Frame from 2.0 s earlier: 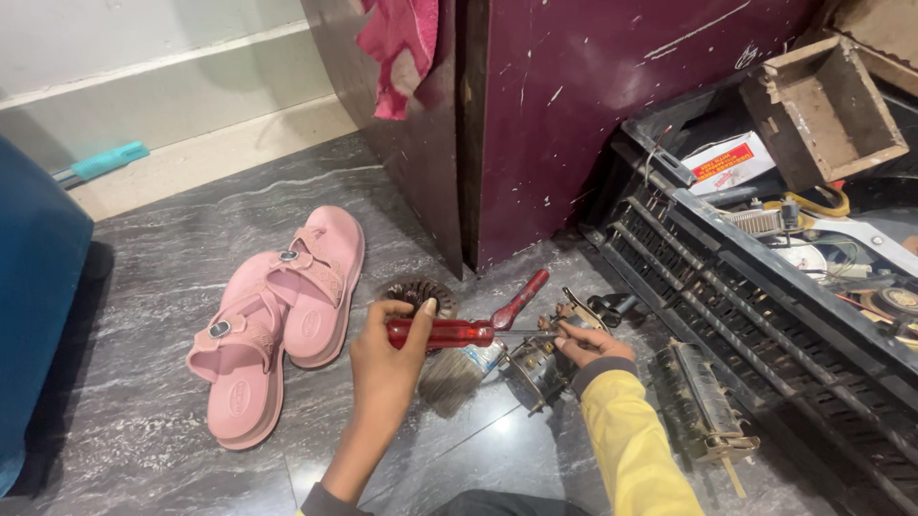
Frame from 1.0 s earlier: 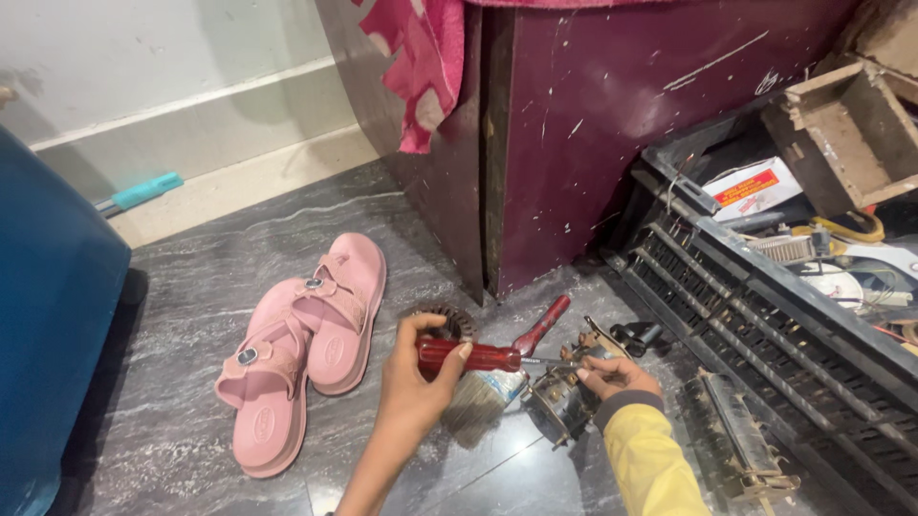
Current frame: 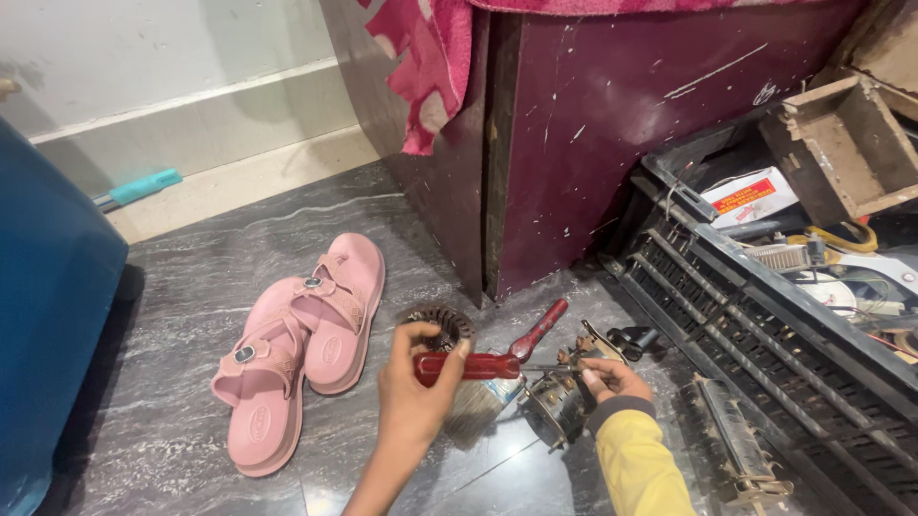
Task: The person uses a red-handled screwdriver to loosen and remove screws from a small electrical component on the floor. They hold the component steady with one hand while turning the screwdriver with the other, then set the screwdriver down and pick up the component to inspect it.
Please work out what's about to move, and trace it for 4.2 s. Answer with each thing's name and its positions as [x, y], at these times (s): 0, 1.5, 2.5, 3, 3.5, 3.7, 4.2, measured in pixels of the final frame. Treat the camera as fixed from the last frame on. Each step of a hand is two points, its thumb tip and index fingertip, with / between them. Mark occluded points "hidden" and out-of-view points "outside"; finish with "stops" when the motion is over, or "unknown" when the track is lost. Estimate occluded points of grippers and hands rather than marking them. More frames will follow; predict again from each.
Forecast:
red-handled screwdriver: [482, 367] [482, 369] [493, 385] [470, 391] [471, 393] [470, 389] [457, 373]
small metal screw: [579, 368] [578, 367] [575, 384] [634, 447] [629, 445] [631, 444] [642, 445]
left hand: [465, 348]/[434, 331] [467, 361]/[436, 328] [476, 364]/[454, 355] [445, 375]/[423, 371] [445, 376]/[425, 373] [443, 376]/[423, 372] [430, 364]/[413, 357]
right hand: [582, 372]/[581, 358] [582, 372]/[581, 363] [567, 390]/[578, 357] [631, 436]/[635, 425] [617, 462]/[645, 432] [614, 456]/[646, 431] [547, 384]/[581, 351]

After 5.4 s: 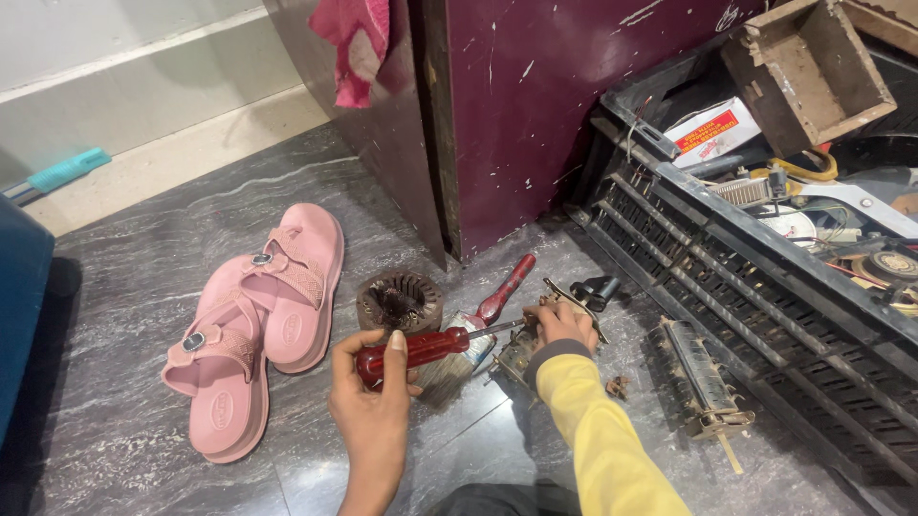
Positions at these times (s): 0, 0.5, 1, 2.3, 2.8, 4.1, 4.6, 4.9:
red-handled screwdriver: [429, 347] [421, 345] [422, 354] [424, 327] [423, 335] [423, 343] stops
left hand: [396, 341]/[383, 336] [389, 349]/[375, 332] [375, 348]/[378, 353] [391, 310]/[386, 306] [392, 336]/[377, 308] [392, 352]/[367, 317] [395, 353]/[356, 310] [392, 333]/[367, 311]
right hand: [543, 333]/[524, 314] [533, 328]/[532, 320] [535, 330]/[534, 322] [536, 335]/[540, 320] [536, 342]/[532, 315] [525, 339]/[533, 323] stops

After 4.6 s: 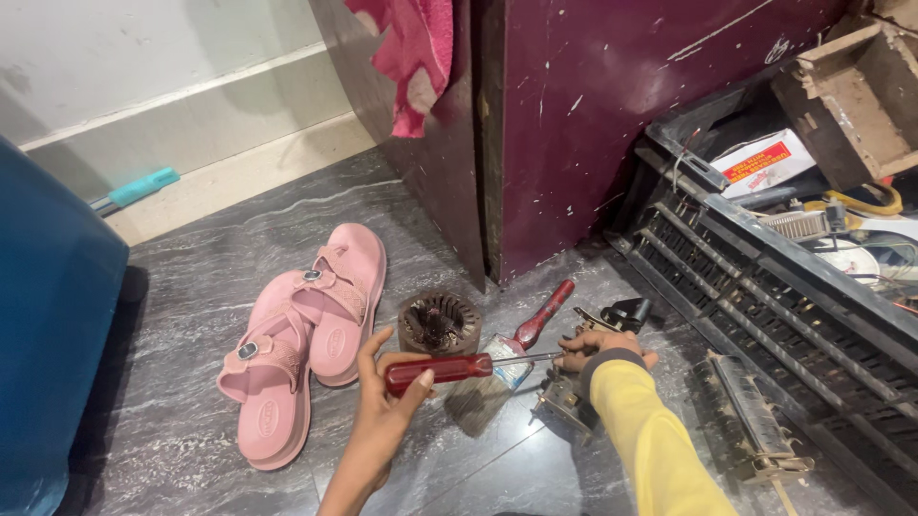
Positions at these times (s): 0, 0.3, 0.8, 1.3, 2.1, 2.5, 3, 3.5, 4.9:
red-handled screwdriver: [455, 368] [455, 365] [459, 353] [460, 352] [458, 358] [455, 363] [452, 365] [452, 363] [456, 348]
left hand: [430, 373]/[393, 328] [427, 352]/[403, 329] [437, 356]/[412, 311] [433, 345]/[408, 322] [430, 348]/[391, 329] [425, 353]/[386, 332] [426, 364]/[402, 328] [424, 363]/[404, 329] [427, 336]/[404, 320]

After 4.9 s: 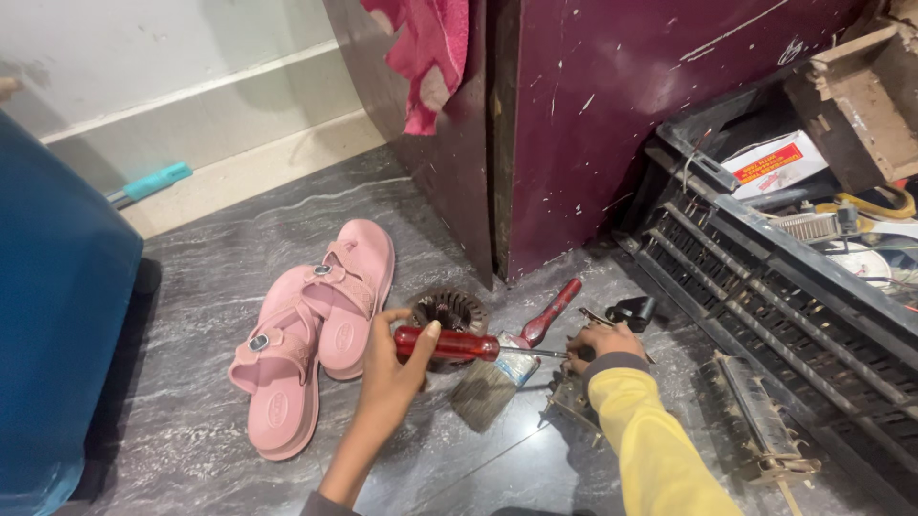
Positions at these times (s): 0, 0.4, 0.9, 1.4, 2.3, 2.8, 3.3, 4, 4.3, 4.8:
red-handled screwdriver: [462, 345] [461, 347] [462, 347] [462, 373] [455, 373] [460, 350] [458, 345] [455, 360] [455, 362] [452, 374]
left hand: [433, 333]/[411, 316] [431, 332]/[414, 324] [441, 335]/[414, 321] [446, 380]/[418, 343] [431, 379]/[408, 345] [432, 350]/[415, 315] [430, 346]/[410, 313] [428, 346]/[409, 336] [432, 363]/[405, 327] [421, 369]/[407, 338]

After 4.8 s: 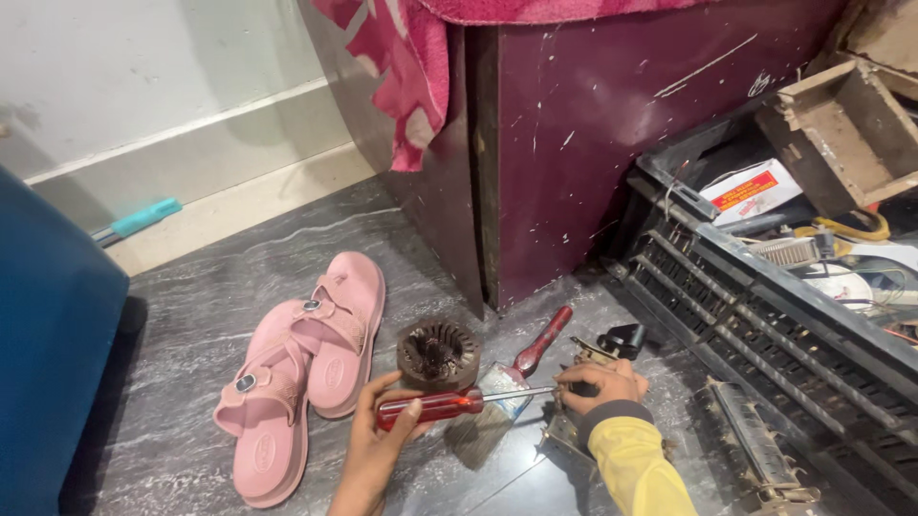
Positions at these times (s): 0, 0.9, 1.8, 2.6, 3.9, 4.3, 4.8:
left hand: [414, 401]/[400, 369] [412, 379]/[407, 374] [409, 380]/[402, 365] [408, 387]/[403, 385] [405, 400]/[374, 366] [401, 380]/[380, 364] [399, 383]/[379, 369]

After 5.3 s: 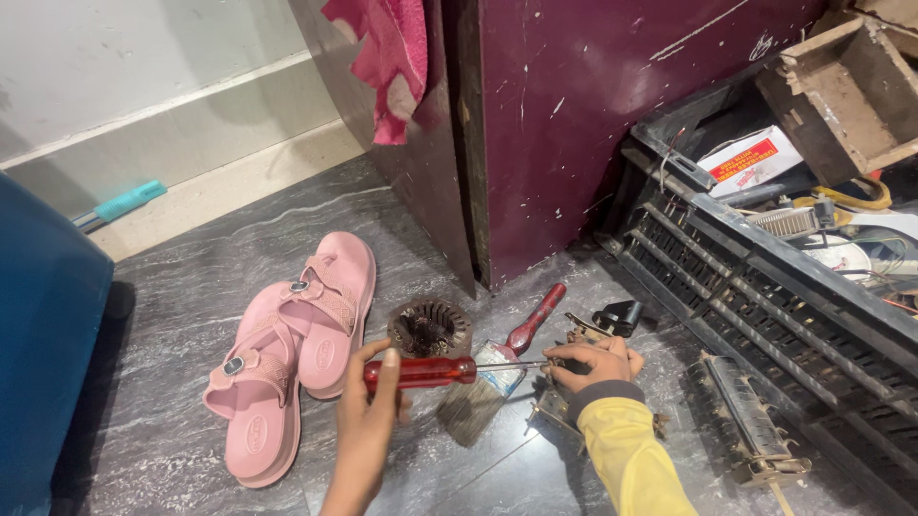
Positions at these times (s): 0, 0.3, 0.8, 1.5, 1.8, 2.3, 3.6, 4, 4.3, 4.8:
small metal screw: hidden hidden hidden [553, 363] [550, 365] [552, 364] [545, 359] [565, 319] [650, 410] [642, 418]
left hand: [395, 363]/[389, 350] [402, 368]/[384, 352] [387, 348]/[387, 351] [396, 363]/[388, 346] [389, 358]/[381, 362] [397, 355]/[383, 359] [407, 360]/[401, 362] [384, 371]/[375, 369] [379, 361]/[370, 359] [393, 360]/[385, 356]
right hand: [546, 377]/[549, 357] [546, 376]/[550, 356] [547, 377]/[549, 356] [546, 378]/[550, 355] [546, 380]/[549, 357] [545, 379]/[548, 357] [539, 371]/[543, 352] [585, 340]/[583, 326] [659, 402]/[661, 394] [650, 422]/[657, 412]

